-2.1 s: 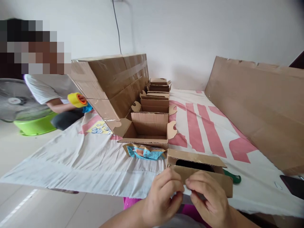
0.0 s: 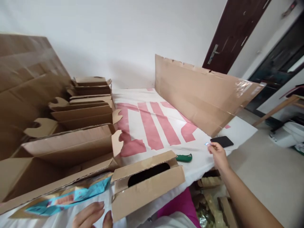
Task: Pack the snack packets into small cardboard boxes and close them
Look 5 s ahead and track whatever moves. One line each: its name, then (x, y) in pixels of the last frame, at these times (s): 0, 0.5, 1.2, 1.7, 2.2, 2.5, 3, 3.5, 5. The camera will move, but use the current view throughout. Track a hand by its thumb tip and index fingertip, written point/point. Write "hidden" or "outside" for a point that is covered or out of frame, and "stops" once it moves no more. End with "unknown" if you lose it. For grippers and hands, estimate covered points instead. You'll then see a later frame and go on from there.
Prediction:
small blue-edged white label: (208, 144) (211, 149) (217, 162) (217, 162) (217, 162) (217, 162) hidden hidden hidden
small cardboard box with loose flaps: (147, 182) (149, 182) (149, 196) (150, 184) (150, 181) (151, 179) (150, 184) (152, 187) (151, 207)
red snack packet: hidden hidden (135, 195) (135, 195) (135, 195) (135, 195) (140, 193) (141, 191) hidden
right hand: (207, 144)/(209, 148) (222, 150)/(227, 155) (176, 195)/(169, 195) (172, 173)/(167, 170) (176, 162)/(171, 146) (170, 161)/(169, 148) (168, 172)/(167, 170) (176, 161)/(174, 161) (176, 166)/(171, 163)

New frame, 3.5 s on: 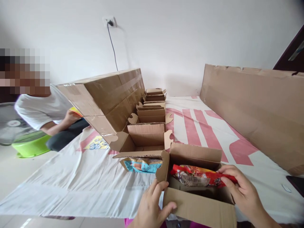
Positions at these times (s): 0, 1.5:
small cardboard box with loose flaps: (197, 187) (200, 200)
red snack packet: (202, 177) (243, 204)
left hand: (174, 204)/(168, 185) (193, 190)/(185, 155)

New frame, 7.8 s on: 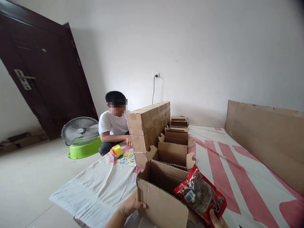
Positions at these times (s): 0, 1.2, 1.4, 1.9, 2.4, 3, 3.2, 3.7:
small cardboard box with loose flaps: (164, 193) (169, 178) (169, 174) (169, 168) (171, 169) stops
red snack packet: (200, 196) (210, 186) (211, 188) (211, 188) (193, 196) (169, 208) (164, 191) (164, 193)
left hand: (145, 206)/(151, 187) (167, 208)/(165, 205) (171, 202)/(171, 195) (168, 196)/(169, 190) (161, 198)/(169, 200) (162, 215)/(159, 200) (159, 196)/(155, 185) (154, 189)/(153, 183)
right hand: (211, 207)/(208, 194) (215, 197)/(210, 197) (216, 196)/(211, 197) (218, 199)/(213, 197) unknown

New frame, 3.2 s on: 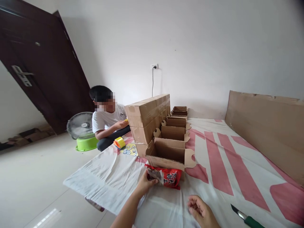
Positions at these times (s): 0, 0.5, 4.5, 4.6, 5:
left hand: (158, 181)/(155, 172) (154, 175)/(153, 171) unknown
right hand: (190, 207)/(188, 200) (190, 208)/(188, 205) (174, 180)/(177, 169) (176, 179)/(178, 169) (176, 178)/(178, 167)

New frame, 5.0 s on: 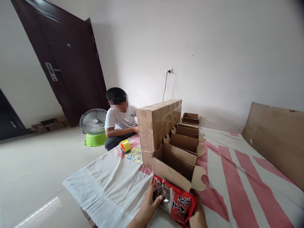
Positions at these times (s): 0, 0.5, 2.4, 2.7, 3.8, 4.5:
tape-sealed small cardboard box: hidden hidden (111, 153) (111, 153) (125, 183) outside
left hand: (160, 194)/(157, 180) (157, 188)/(155, 182) unknown
right hand: (185, 202)/(188, 188) (185, 217)/(185, 197) (188, 205)/(186, 203) (187, 205)/(186, 205) stops

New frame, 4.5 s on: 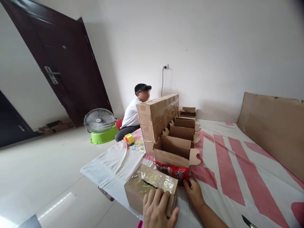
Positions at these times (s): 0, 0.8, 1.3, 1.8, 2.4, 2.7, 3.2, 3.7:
tape-sealed small cardboard box: (151, 192) (168, 203) (212, 218) (193, 201) (196, 207) (198, 209) (203, 205) (208, 208)
left hand: (174, 208)/(170, 196) (141, 189)/(145, 179) (181, 222)/(179, 195) outside/(175, 202) (183, 227)/(178, 202) (182, 227)/(178, 203) (182, 223)/(178, 202) (182, 221)/(179, 202)
right hand: (185, 179)/(184, 180) (191, 185)/(190, 186) (253, 224)/(249, 214) unknown

